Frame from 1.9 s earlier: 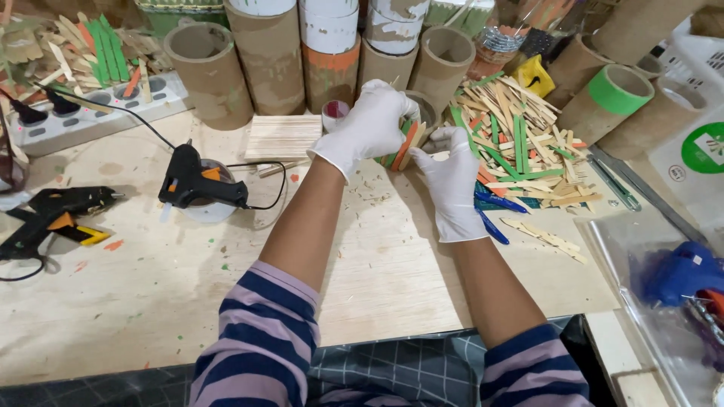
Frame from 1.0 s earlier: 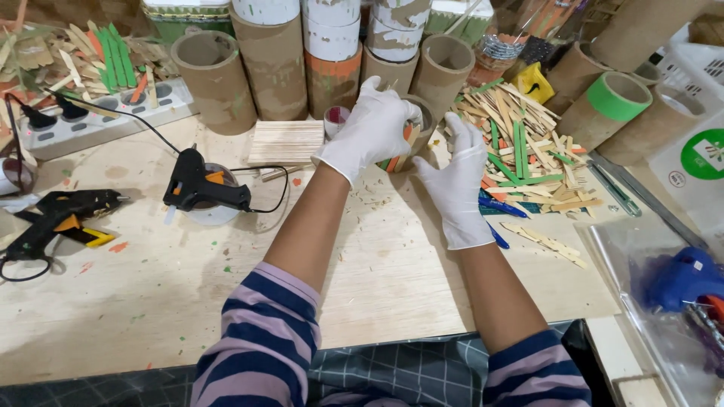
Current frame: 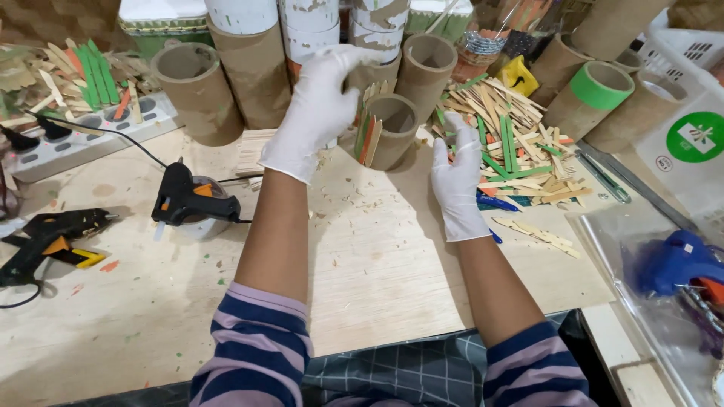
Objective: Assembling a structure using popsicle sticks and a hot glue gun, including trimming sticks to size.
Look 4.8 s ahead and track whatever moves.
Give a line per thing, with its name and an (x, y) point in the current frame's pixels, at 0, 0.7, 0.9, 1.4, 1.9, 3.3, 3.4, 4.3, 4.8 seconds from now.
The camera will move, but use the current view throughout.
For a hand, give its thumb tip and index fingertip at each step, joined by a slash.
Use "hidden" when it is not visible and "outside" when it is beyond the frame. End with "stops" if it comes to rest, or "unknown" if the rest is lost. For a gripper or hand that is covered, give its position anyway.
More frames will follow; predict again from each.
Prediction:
plain pointed popsicle stick: hidden hidden hidden hidden hidden (442, 113) (433, 113) (416, 91) (424, 95)
tan pointed popsicle stick: hidden hidden hidden hidden hidden (445, 132) (439, 130) (430, 101) (446, 112)
left hand: (343, 91)/(384, 57) (370, 41)/(351, 8) outside outside outside (436, 128)/(434, 129) (428, 127)/(425, 128) (420, 104)/(413, 100) (416, 108)/(416, 103)
right hand: (442, 140)/(448, 113) (553, 137)/(556, 122) (490, 142)/(483, 134) (462, 149)/(471, 158) (472, 149)/(469, 150) (421, 150)/(428, 146) (409, 155)/(416, 150) (459, 136)/(457, 130) (429, 147)/(431, 146)

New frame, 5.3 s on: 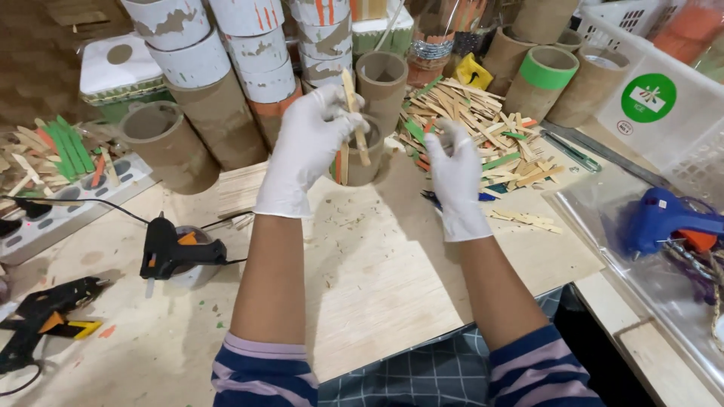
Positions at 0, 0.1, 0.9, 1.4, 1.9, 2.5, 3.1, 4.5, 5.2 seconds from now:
plain pointed popsicle stick: (355, 118) (369, 130) (205, 246) (47, 358) outside outside (281, 249) (317, 234) (314, 232)
black and yellow utility knife: (59, 327) (59, 327) (59, 327) (59, 327) (39, 322) (177, 331) (365, 215) (372, 234) (370, 238)
left hand: (358, 121)/(363, 105) (369, 131)/(373, 123) (395, 138)/(393, 122) (80, 374)/(100, 347) outside outside (292, 279)/(301, 278) (320, 246)/(326, 251) (312, 250)/(321, 257)
right hand: (427, 140)/(434, 133) (378, 165)/(370, 162) (397, 164)/(395, 184) (197, 362)/(181, 339) (58, 317)/(65, 318) (185, 344)/(173, 348) (367, 234)/(366, 238) (378, 238)/(389, 233) (382, 238)/(394, 240)

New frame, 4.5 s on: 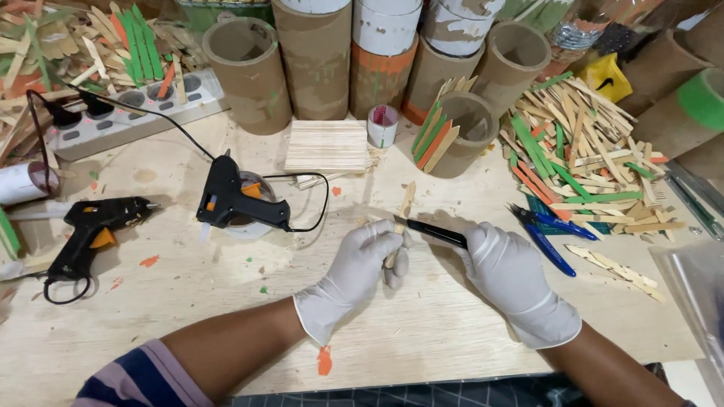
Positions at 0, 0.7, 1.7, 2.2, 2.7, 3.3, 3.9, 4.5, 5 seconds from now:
plain pointed popsicle stick: (400, 225) (400, 223) (391, 230) (394, 232) (397, 233) (401, 265) (399, 251) (394, 242) (397, 240)
black and yellow utility knife: (447, 235) (446, 240) (448, 249) (444, 248) (448, 248) (514, 198) (466, 236) (440, 248) (432, 248)
left hand: (400, 239)/(407, 247) (393, 242)/(402, 253) (384, 257)/(395, 264) (385, 254)/(395, 263) (387, 260)/(394, 268) (386, 287)/(374, 311) (389, 279)/(387, 293) (391, 266)/(405, 269) (395, 267)/(409, 268)
right hand: (457, 244)/(473, 243) (465, 247)/(479, 254) (465, 257)/(478, 255) (465, 259)/(479, 259) (475, 260)/(484, 256) (538, 212)/(555, 210) (466, 259)/(448, 258) (440, 258)/(440, 250) (428, 254)/(446, 250)

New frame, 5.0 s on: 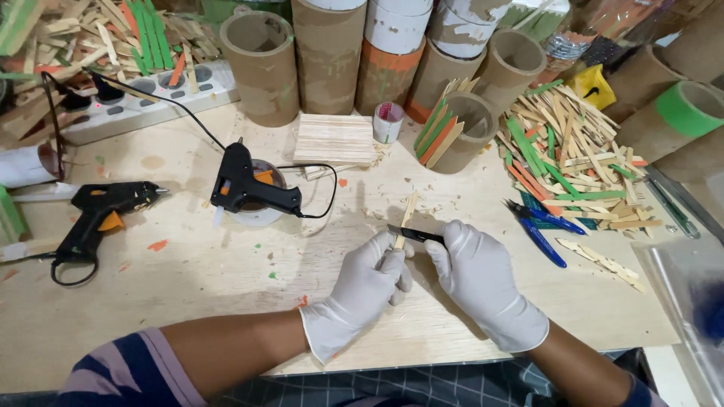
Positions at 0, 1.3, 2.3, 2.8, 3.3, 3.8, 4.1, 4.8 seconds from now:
plain pointed popsicle stick: (403, 230) (408, 246) (416, 246) (412, 244) (416, 246) (426, 245) (413, 225) (412, 230)
black and yellow utility knife: (434, 239) (467, 245) (463, 243) (502, 215) (467, 237) (502, 233) (478, 238) (442, 243)
left hand: (401, 255)/(414, 256) (402, 266)/(409, 274) (409, 268)/(417, 277) (405, 267)/(414, 275) (410, 262)/(428, 264) (408, 253)/(409, 240) (411, 239)/(404, 227) (403, 238)/(413, 260)
right hand: (430, 244)/(447, 242) (440, 256)/(450, 246) (450, 243)/(449, 232) (497, 218)/(493, 216) (436, 240)/(440, 219) (454, 243)/(458, 246) (441, 236)/(444, 245) (440, 247)/(454, 242)

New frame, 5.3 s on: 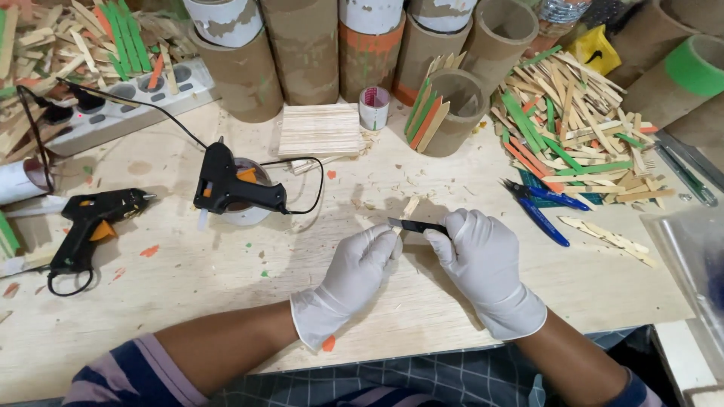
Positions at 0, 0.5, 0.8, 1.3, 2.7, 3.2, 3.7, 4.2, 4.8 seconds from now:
plain pointed popsicle stick: (402, 222) (393, 220) (393, 221) (395, 221) (409, 264) (394, 233) (397, 233) (402, 248) (398, 237)
black and yellow utility knife: (436, 230) (442, 228) (436, 232) (441, 227) (528, 169) (442, 234) (435, 234) (508, 185) (437, 238)
left hand: (395, 241)/(396, 258) (391, 244)/(392, 260) (389, 241)/(391, 257) (388, 239)/(388, 255) (387, 293)/(398, 312) (394, 255)/(407, 252) (397, 251)/(407, 254) (397, 264)/(414, 271) (402, 254)/(406, 259)
right hand: (434, 238)/(451, 235) (440, 237)/(461, 234) (429, 241)/(452, 235) (433, 235)/(465, 234) (529, 169)/(548, 193) (437, 239)/(461, 238) (426, 238)/(457, 243) (511, 186)/(520, 204) (429, 242)/(449, 240)

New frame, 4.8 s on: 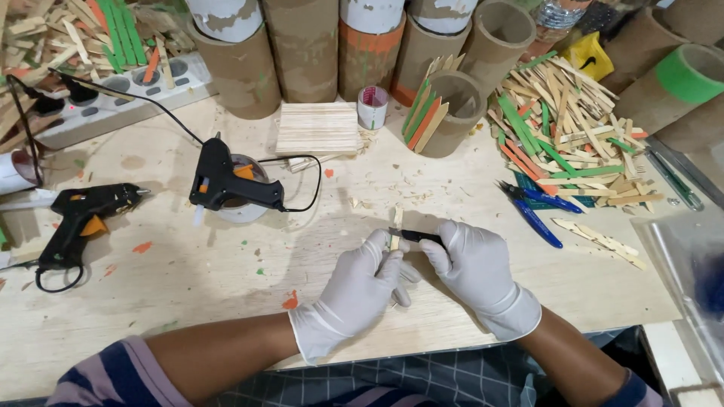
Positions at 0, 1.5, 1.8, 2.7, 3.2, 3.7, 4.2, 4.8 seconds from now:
plain pointed popsicle stick: (395, 237) (427, 227) (427, 227) (167, 56) (210, 83) (230, 111) (262, 143) (258, 146)
black and yellow utility knife: (433, 239) (485, 195) (485, 199) (468, 222) stops
black hot glue gun with orange trigger: (226, 181) (226, 181) (226, 181) (226, 181) (237, 177) (342, 114) (327, 133) (329, 133)
left hand: (399, 254)/(402, 259) (402, 244)/(418, 248) (411, 241)/(418, 248) (165, 102)/(177, 92) (189, 113)/(198, 98) (206, 130)/(212, 128) (238, 150)/(247, 139) (244, 155)/(255, 146)
right hand: (425, 242)/(445, 241) (445, 203)/(453, 206) (437, 209)/(446, 205) (307, 229)/(306, 184) (264, 202)/(263, 159) (343, 126)/(346, 157) (328, 156)/(337, 167) (325, 160)/(333, 167)

